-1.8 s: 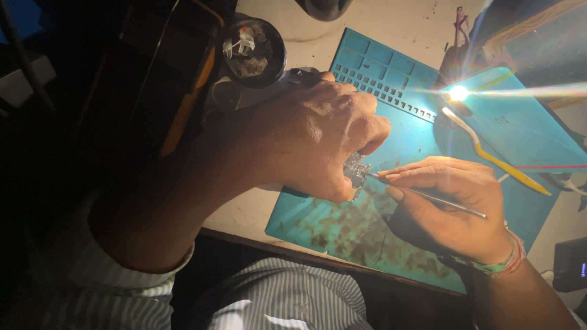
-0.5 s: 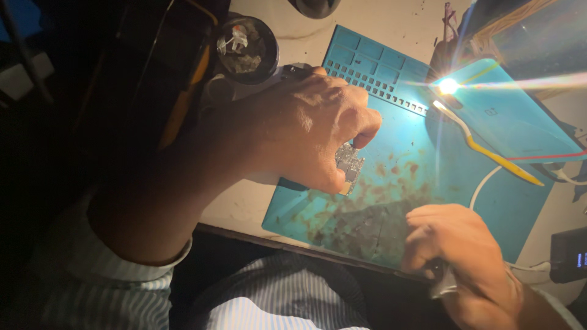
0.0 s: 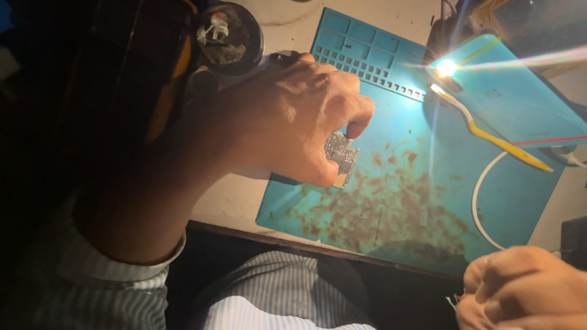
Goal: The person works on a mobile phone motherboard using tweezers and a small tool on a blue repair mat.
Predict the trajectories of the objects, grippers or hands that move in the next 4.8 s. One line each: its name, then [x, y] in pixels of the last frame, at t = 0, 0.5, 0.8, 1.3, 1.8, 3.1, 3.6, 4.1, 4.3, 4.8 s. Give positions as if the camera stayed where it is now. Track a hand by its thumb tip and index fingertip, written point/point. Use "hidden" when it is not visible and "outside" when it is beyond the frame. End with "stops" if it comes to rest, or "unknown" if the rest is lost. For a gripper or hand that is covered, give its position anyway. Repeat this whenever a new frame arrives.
right hand: [480, 303]/[476, 296] [504, 315]/[487, 305] [516, 319]/[490, 307] [490, 296]/[457, 284] [471, 226]/[428, 220] [382, 163]/[380, 150] [381, 166]/[378, 155] stops

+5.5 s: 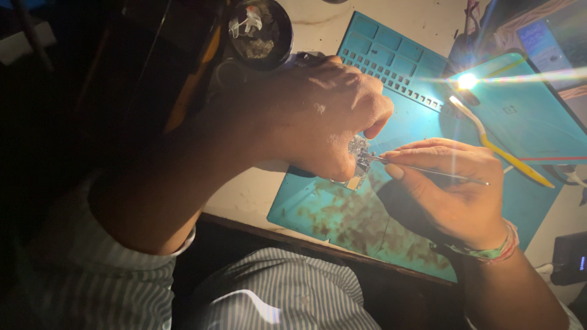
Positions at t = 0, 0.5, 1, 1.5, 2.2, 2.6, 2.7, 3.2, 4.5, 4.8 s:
curved metal tweezers: [427, 171] [428, 169] [427, 169] [428, 169] [426, 168] [428, 167] [426, 166] [426, 167] [490, 146] [452, 151]
left hand: [339, 175]/[357, 132] [342, 173]/[358, 132] [340, 173]/[357, 131] [340, 175]/[356, 132] [344, 173]/[359, 130] [346, 168]/[360, 130] [345, 170]/[362, 130] [347, 167]/[362, 130] [395, 127]/[347, 114] [351, 131]/[354, 112]
right hand: [395, 170]/[394, 157] [396, 169]/[395, 156] [395, 169]/[394, 156] [395, 168]/[393, 157] [393, 167]/[391, 156] [394, 169]/[392, 155] [394, 169]/[392, 155] [394, 168]/[392, 155] [465, 138]/[465, 122] [424, 140]/[428, 133]

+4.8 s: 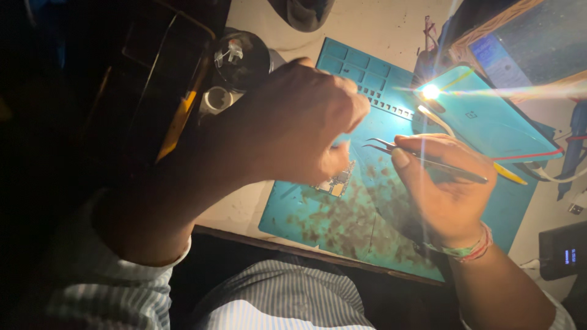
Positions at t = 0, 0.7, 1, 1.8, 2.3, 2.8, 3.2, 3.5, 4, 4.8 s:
curved metal tweezers: [427, 160] [406, 180] [401, 176] stops
left hand: [332, 147]/[333, 130] [323, 187]/[337, 145] [323, 186]/[337, 145] [322, 187]/[342, 143] [321, 189]/[339, 143] [322, 189]/[343, 142] [324, 189]/[341, 142] [323, 189]/[339, 141] [327, 190]/[344, 141] [329, 193]/[346, 139]
right hand: [401, 152]/[403, 145] [373, 177]/[376, 162] [371, 177]/[369, 166] stops

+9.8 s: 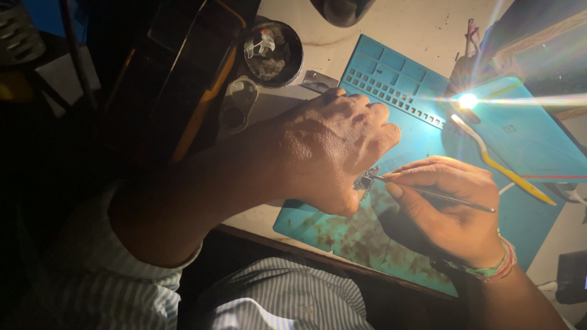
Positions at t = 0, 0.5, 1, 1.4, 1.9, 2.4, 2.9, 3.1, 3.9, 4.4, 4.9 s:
curved metal tweezers: [433, 192] [435, 191] [436, 192] [435, 194] [435, 196] [432, 197] [435, 192] [438, 194] [430, 198] [429, 193] [421, 195]
right hand: [393, 189]/[393, 179] [394, 188]/[394, 178] [397, 187]/[400, 179] [396, 191]/[397, 182] [394, 194]/[395, 184] [394, 195]/[394, 185] [395, 194]/[397, 179] [401, 197]/[400, 182] [397, 207]/[387, 188] [396, 197]/[396, 180] [391, 202]/[385, 185]

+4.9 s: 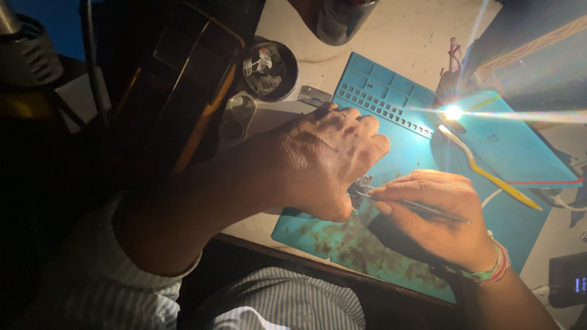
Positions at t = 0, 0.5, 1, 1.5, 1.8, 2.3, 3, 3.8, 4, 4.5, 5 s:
left hand: [334, 200]/[368, 152] [340, 201]/[368, 151] [331, 201]/[363, 155] [337, 205]/[366, 156] [336, 202]/[365, 155] [334, 201]/[361, 156] [330, 202]/[355, 157] [339, 203]/[363, 154] [331, 202]/[358, 156] [335, 205]/[362, 154] [334, 201]/[362, 151]
right hand: [384, 211]/[378, 194] [387, 203]/[383, 189] [388, 209]/[383, 193] [391, 202]/[386, 186] [391, 203]/[385, 187] [392, 199]/[389, 182] [386, 201]/[383, 179] [390, 197]/[386, 182] [389, 201]/[387, 186] [382, 202]/[377, 185] [382, 200]/[378, 183]

